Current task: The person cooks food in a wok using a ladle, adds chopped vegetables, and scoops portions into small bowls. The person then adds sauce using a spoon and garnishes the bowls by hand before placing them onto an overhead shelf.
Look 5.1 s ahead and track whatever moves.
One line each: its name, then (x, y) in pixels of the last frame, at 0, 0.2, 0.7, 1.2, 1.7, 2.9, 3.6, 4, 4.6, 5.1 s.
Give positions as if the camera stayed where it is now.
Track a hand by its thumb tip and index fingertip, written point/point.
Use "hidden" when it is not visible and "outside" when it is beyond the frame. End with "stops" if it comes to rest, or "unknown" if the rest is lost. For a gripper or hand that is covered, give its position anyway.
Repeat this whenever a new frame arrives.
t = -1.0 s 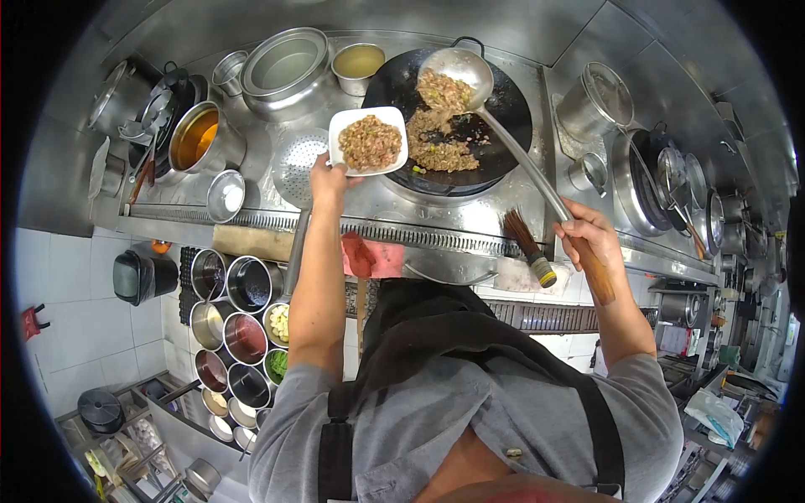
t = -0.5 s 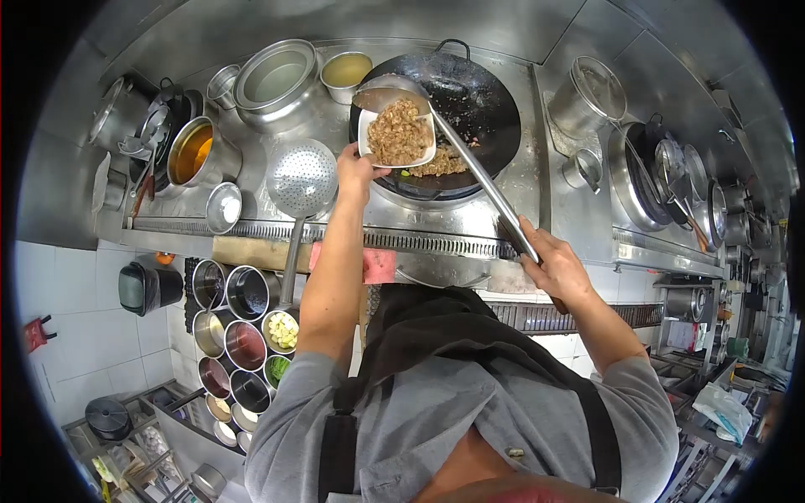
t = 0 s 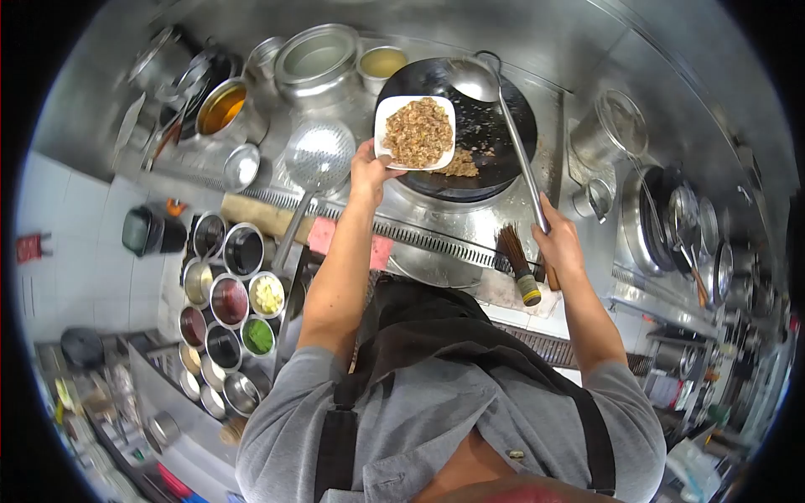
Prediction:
white square bowl of stir-fried meat: (415, 132) (377, 182) (309, 414) outside outside outside outside (206, 483) stops
long metal ladle with wooden handle: (517, 145) (493, 155) (478, 174) stops
handful of chopped green garnish: hidden hidden hidden outside hidden outside outside (203, 486) stops
left hand: (389, 158)/(382, 142) (358, 214)/(345, 198) (325, 429)/(308, 427) outside outside outside outside (216, 484)/(217, 483) (247, 498)/(236, 498) outside
right hand: (535, 231)/(539, 199) (523, 216)/(519, 192) (336, 386)/(329, 380) outside outside outside (226, 498)/(226, 491) (257, 420)/(262, 416) (342, 366)/(353, 362) (402, 373)/(402, 367)

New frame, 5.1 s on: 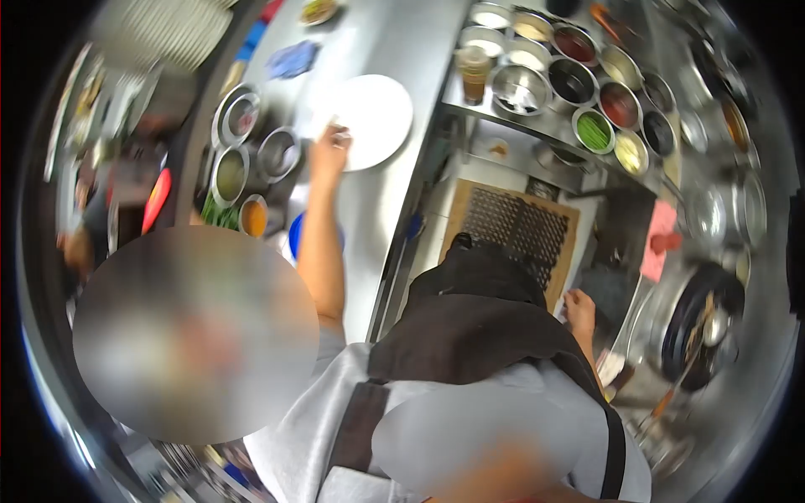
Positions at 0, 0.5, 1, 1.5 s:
left hand: (349, 138)/(341, 115) (359, 16)/outside outside unknown
right hand: (567, 293)/(568, 292) (642, 283)/(639, 285) (588, 278)/(586, 281) (602, 238)/(602, 240)

